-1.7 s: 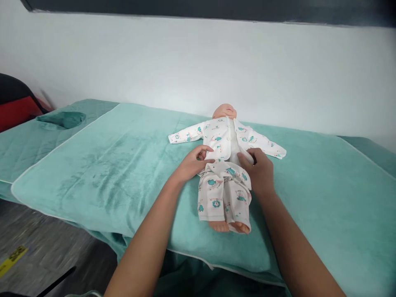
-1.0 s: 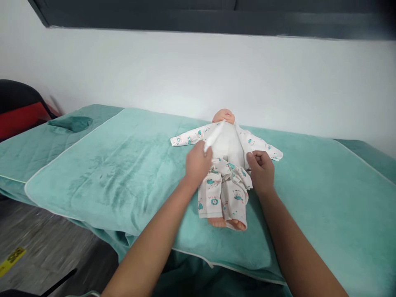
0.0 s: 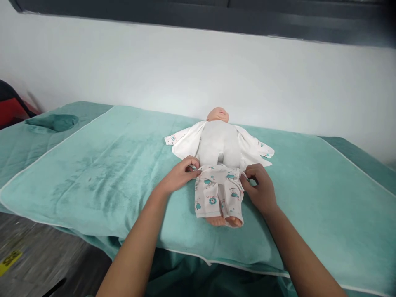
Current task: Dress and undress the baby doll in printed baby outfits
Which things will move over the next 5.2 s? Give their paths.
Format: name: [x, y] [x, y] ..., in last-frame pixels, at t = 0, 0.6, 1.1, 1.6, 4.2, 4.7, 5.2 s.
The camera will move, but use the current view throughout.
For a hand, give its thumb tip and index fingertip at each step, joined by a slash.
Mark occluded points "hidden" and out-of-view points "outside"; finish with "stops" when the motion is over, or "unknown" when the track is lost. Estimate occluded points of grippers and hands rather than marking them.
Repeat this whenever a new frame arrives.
baby doll: [220, 154] [220, 154] [220, 154] [218, 144] [224, 146] [222, 146] [221, 144]
white printed baby pants: [219, 191] [219, 172] [219, 171] [219, 166] [227, 167] [224, 169] [222, 167]
left hand: [201, 170]/[199, 170] [203, 132]/[202, 136] [207, 143]/[203, 144] [199, 130]/[197, 132] [213, 147]/[217, 145] [211, 145]/[213, 143] [206, 141]/[207, 141]
right hand: [241, 176]/[246, 179] [236, 138]/[242, 143] [236, 138]/[236, 140] [230, 126]/[233, 130] unknown

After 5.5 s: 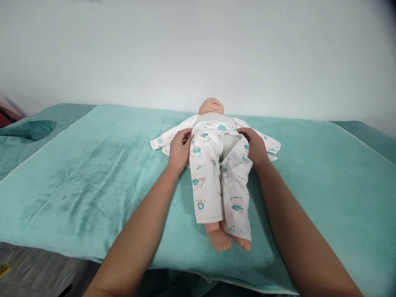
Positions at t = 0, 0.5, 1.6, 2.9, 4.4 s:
baby doll: [218, 145] [217, 143] [216, 144] [215, 153] [216, 157]
white printed baby pants: [220, 175] [217, 171] [216, 168] [209, 208] [224, 216]
left hand: [195, 138]/[195, 132] [191, 127]/[194, 132] [191, 127]/[196, 120] [205, 242]/[205, 226] [237, 259]/[242, 261]
right hand: [236, 143]/[235, 134] [233, 125]/[232, 129] [227, 122]/[225, 120] [216, 229]/[210, 221] [266, 263]/[262, 265]

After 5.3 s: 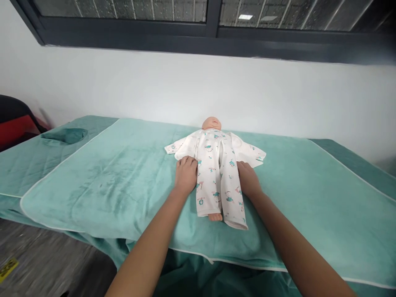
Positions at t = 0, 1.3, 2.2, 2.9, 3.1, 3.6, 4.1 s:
white printed baby pants: [219, 177] [216, 185] stops
left hand: [196, 167]/[198, 166] [196, 174]/[197, 176] [187, 161]/[192, 157] [208, 167]/[214, 170] [209, 161]/[216, 162] [215, 145]/[219, 140] [205, 145]/[208, 141]
right hand: [234, 171]/[233, 171] [190, 134]/[197, 131] [195, 140]/[193, 141] [217, 131]/[213, 132] [229, 131]/[228, 131] [240, 149]/[246, 155] [226, 129]/[226, 136]

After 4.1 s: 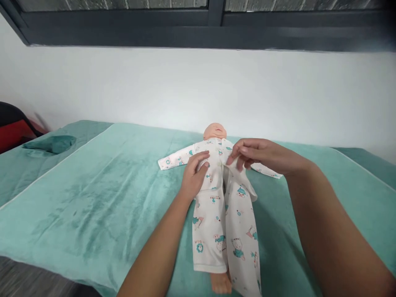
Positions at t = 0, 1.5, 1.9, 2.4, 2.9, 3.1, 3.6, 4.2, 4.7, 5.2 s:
left hand: [207, 163]/[211, 157] [219, 139]/[217, 138] [214, 141]/[217, 139] [214, 153]/[217, 154] [217, 152]/[218, 151] [217, 151]/[216, 152] [218, 154]/[215, 150] [214, 155]/[212, 150] [218, 167]/[218, 167] [218, 162]/[217, 164]
right hand: [236, 148]/[236, 154] [216, 144]/[215, 140] [217, 144]/[220, 138] [216, 157]/[222, 157] [223, 153]/[221, 151] [221, 154]/[220, 151] [216, 161]/[216, 155] [213, 164]/[218, 151] [223, 177]/[225, 177] [228, 161]/[231, 163]

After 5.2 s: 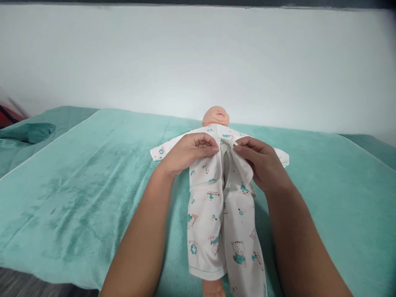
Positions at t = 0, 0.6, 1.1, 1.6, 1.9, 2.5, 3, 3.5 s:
left hand: [220, 150]/[218, 152] [223, 154]/[220, 153] [226, 155]/[220, 148] [216, 147]/[211, 149] [203, 154]/[195, 163] [155, 155]/[158, 147] [152, 166]/[157, 150] [201, 292]/[211, 266]
right hand: [232, 149]/[234, 152] [221, 157]/[223, 155] [216, 167]/[218, 156] [238, 160]/[231, 157] [243, 160]/[245, 168] [277, 160]/[284, 155] [263, 172]/[262, 165] [266, 284]/[263, 256]

